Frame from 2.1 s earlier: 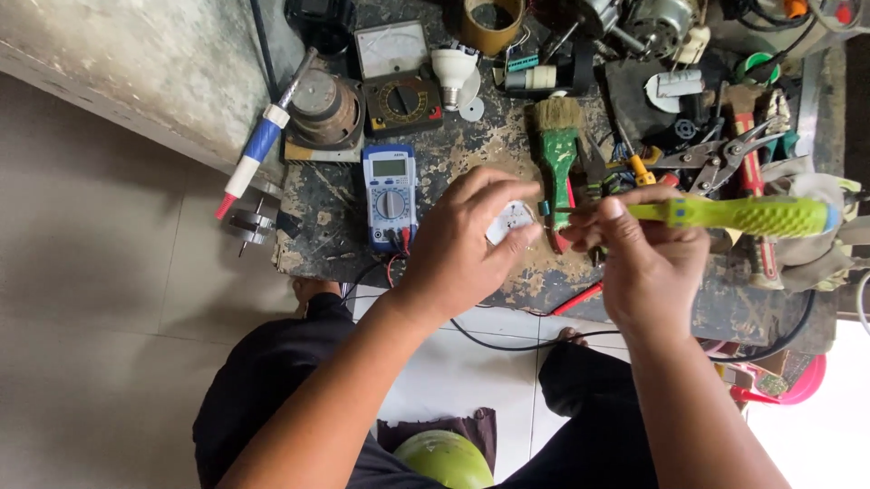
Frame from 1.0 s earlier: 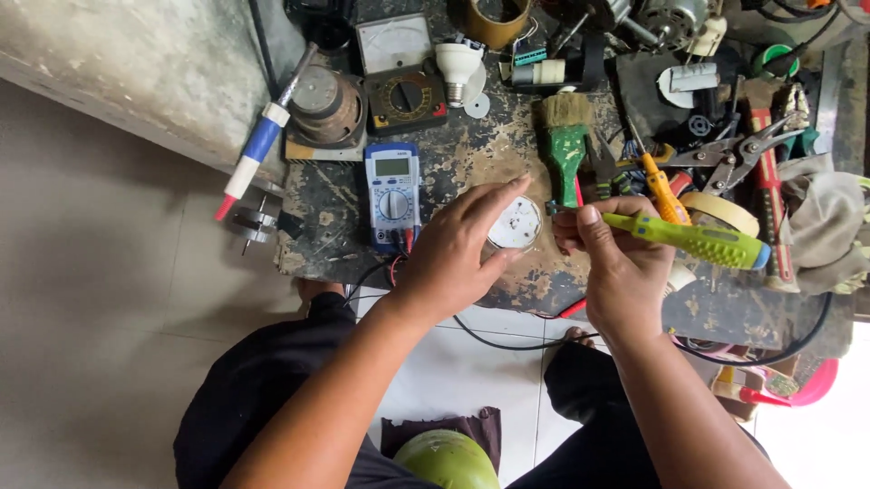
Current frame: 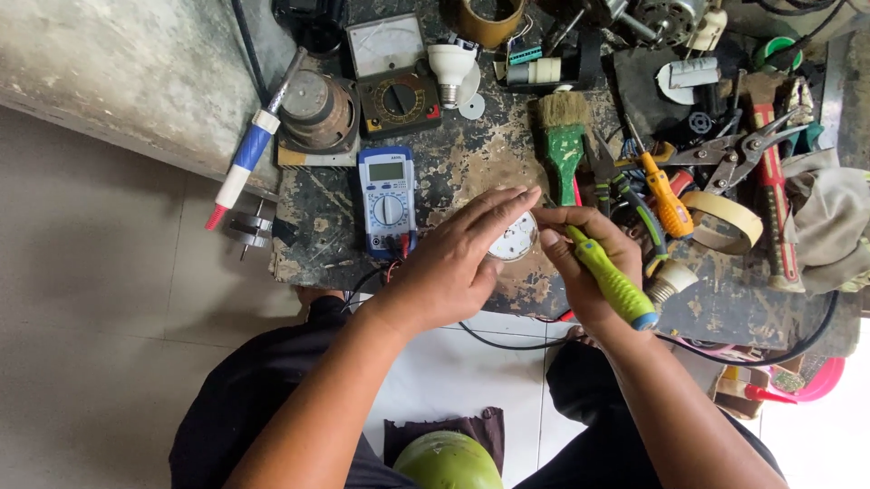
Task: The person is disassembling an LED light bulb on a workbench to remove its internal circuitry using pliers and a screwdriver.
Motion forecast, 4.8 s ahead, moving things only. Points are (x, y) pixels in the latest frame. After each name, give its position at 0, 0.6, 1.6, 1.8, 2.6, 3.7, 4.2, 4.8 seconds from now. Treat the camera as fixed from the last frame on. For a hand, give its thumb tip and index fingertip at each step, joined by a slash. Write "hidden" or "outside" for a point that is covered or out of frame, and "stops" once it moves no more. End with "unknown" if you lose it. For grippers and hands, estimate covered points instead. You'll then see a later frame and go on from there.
lime-green screwdriver: (600, 268) (597, 273) (604, 284) (622, 272) (582, 287) (601, 287) (606, 285) (596, 294)
left hand: (505, 260)/(540, 190) (498, 257)/(507, 191) (505, 229)/(511, 197) (508, 230)/(516, 195) (516, 231)/(521, 194) (519, 242)/(520, 197) (528, 251)/(520, 200) (528, 244)/(516, 198)
right hand: (540, 229)/(545, 211) (534, 241)/(539, 221) (537, 236)/(546, 233) (544, 228)/(552, 231) (520, 228)/(525, 239) (536, 234)/(539, 238) (543, 236)/(543, 237) (529, 242)/(540, 241)

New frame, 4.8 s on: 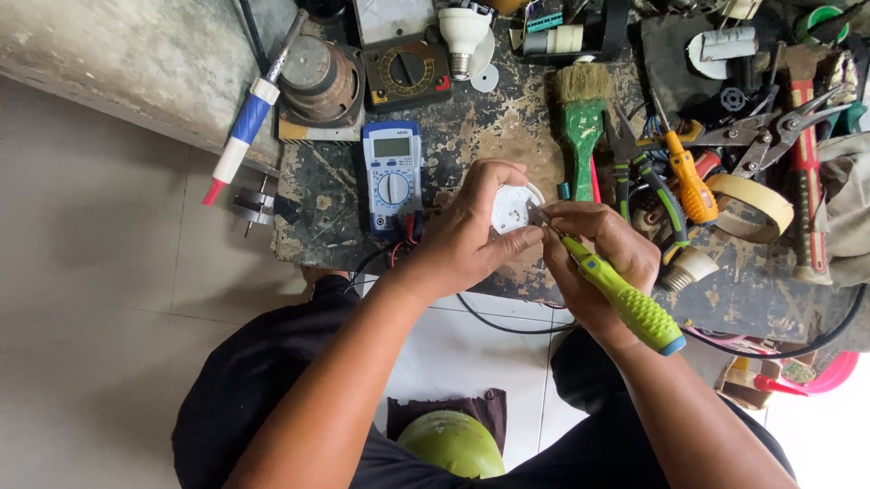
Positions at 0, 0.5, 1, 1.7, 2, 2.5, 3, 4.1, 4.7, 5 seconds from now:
lime-green screwdriver: (610, 283) (617, 294) (622, 294) (626, 294) (628, 297) (620, 292) (620, 296) (617, 296) (592, 312) (603, 303)
left hand: (539, 227)/(527, 178) (516, 218)/(534, 186) (510, 219)/(532, 185) stops
right hand: (540, 226)/(552, 224) (536, 231)/(549, 236) (539, 229)/(550, 233) (549, 229)/(554, 234) (545, 230)/(550, 239) (545, 230)/(550, 234) (540, 237)/(548, 240) (548, 234)/(551, 240) (539, 237)/(541, 244) (544, 233)/(544, 245)

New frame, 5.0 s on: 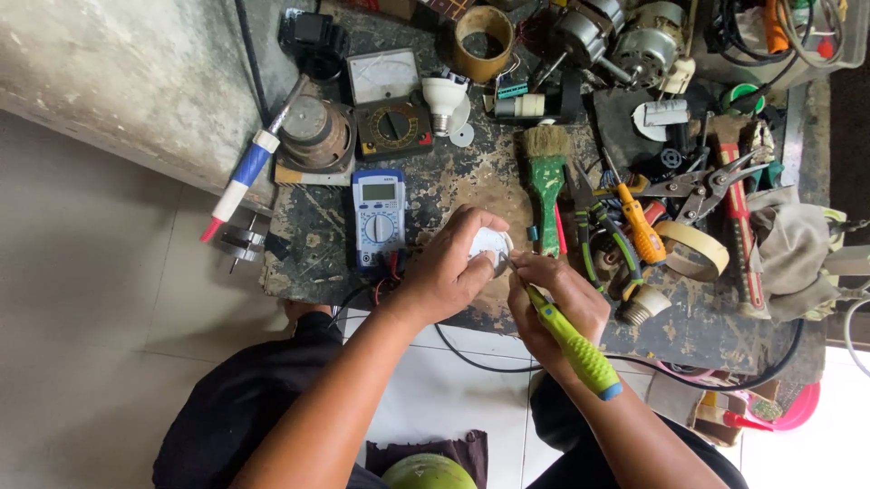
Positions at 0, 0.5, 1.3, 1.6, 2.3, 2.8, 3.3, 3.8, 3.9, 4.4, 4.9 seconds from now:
lime-green screwdriver: (564, 331) (567, 332) (577, 326) (561, 333) (589, 305) (581, 307) (539, 341) (553, 334) (572, 316) (586, 285) (586, 289)
round white LED board: (489, 247) (489, 246) (481, 249) (482, 249) (485, 247) (488, 255) (489, 268) (495, 270) (505, 268) (505, 256) (502, 258)
white bulb housing: (491, 255) (489, 256) (469, 256) (471, 257) (473, 254) (476, 253) (493, 250) (489, 251) (487, 254) (485, 259) (482, 262)
left hand: (483, 255)/(503, 227) (486, 256)/(503, 225) (483, 283)/(489, 219) (478, 281)/(491, 218) (483, 283)/(490, 216) (480, 274)/(487, 241) (472, 271)/(493, 258) (475, 274)/(500, 263) (482, 274)/(499, 263) (487, 273)/(504, 253) (497, 262)/(500, 257)
right hand: (512, 269)/(513, 280) (515, 266)/(518, 276) (517, 273)/(519, 275) (517, 275)/(513, 274) (511, 279)/(518, 273) (530, 255)/(526, 248) (516, 280)/(509, 284) (520, 271)/(520, 274) (523, 263)/(526, 261) (524, 249)/(525, 240) (525, 255)/(524, 245)

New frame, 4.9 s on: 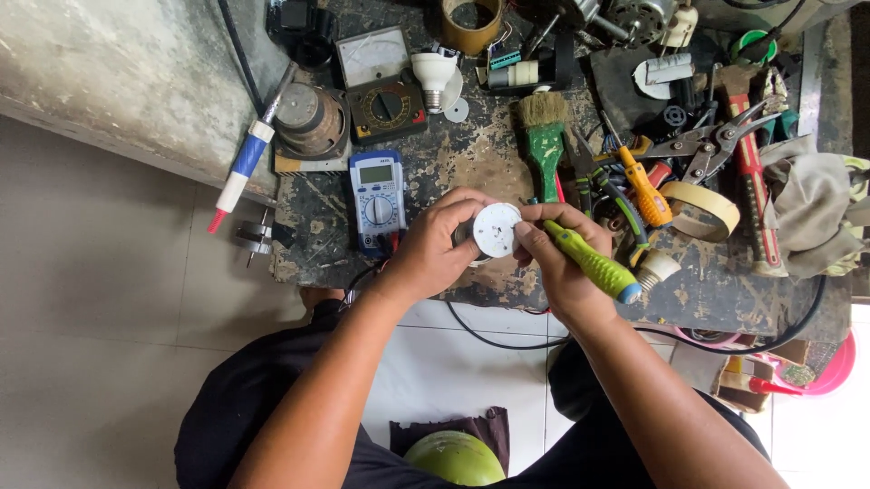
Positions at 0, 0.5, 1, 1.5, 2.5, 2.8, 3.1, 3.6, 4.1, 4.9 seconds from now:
lime-green screwdriver: (582, 254) (576, 261) (650, 162) (616, 164) (596, 150) stops
round white LED board: (498, 230) (495, 228) (491, 224) (489, 212) stops
masking tape roll: (699, 212) (699, 212) (699, 212) (699, 212) (699, 212) (699, 212) (693, 205) (703, 200) (686, 187) (596, 159)
left hand: (492, 234)/(494, 228) (489, 228)/(493, 225) (487, 230)/(487, 224) (488, 229)/(486, 198) (482, 216)/(483, 213) stops
right hand: (520, 225)/(519, 215) (518, 229)/(522, 216) (592, 186)/(592, 208) (607, 200)/(630, 208) (592, 248)/(594, 232) (741, 216)/(750, 203) (678, 201)/(696, 185) (683, 195)/(701, 177) (723, 158)/(716, 169) (661, 202)/(686, 205)

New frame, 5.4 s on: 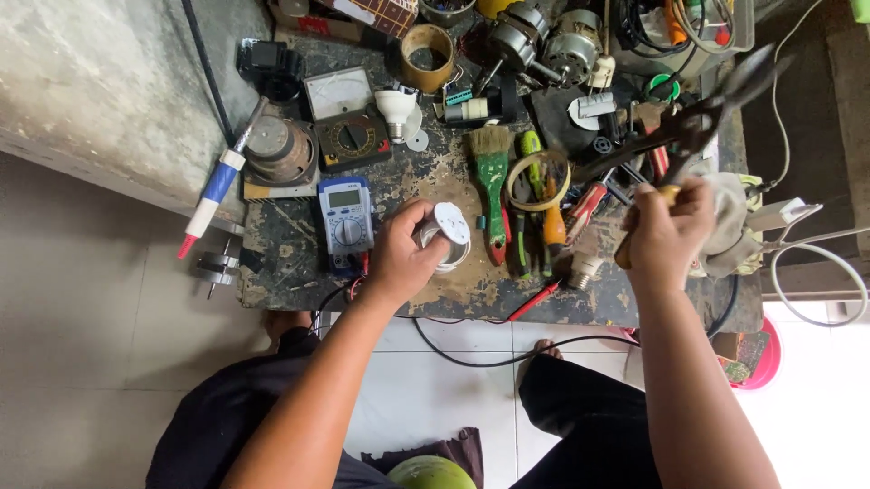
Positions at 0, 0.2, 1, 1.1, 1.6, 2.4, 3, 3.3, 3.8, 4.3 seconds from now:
round white LED board: (451, 223) (450, 222) (460, 219) (459, 218) (459, 221) (469, 228) (461, 224) (459, 225) (439, 213) (410, 199)
large metal snips: (691, 130) (748, 126) (547, 238) (549, 253) (553, 266) (541, 260) (532, 254) (528, 254) (521, 260) (538, 243)
left hand: (442, 236)/(443, 230) (444, 236)/(446, 226) (434, 220)/(446, 208) (432, 219)/(446, 208) (438, 219)/(447, 215) (451, 227)/(455, 230) (443, 220)/(443, 232) (441, 222)/(440, 234) (426, 206)/(428, 205) (393, 196)/(395, 193)
right hand: (645, 191)/(667, 195) (665, 195)/(695, 193) (573, 303)/(569, 247) (581, 310)/(566, 245) (600, 311)/(563, 257) (578, 307)/(553, 249) (573, 305)/(550, 250) (568, 304)/(544, 251) (559, 303)/(535, 247) (557, 293)/(551, 237)

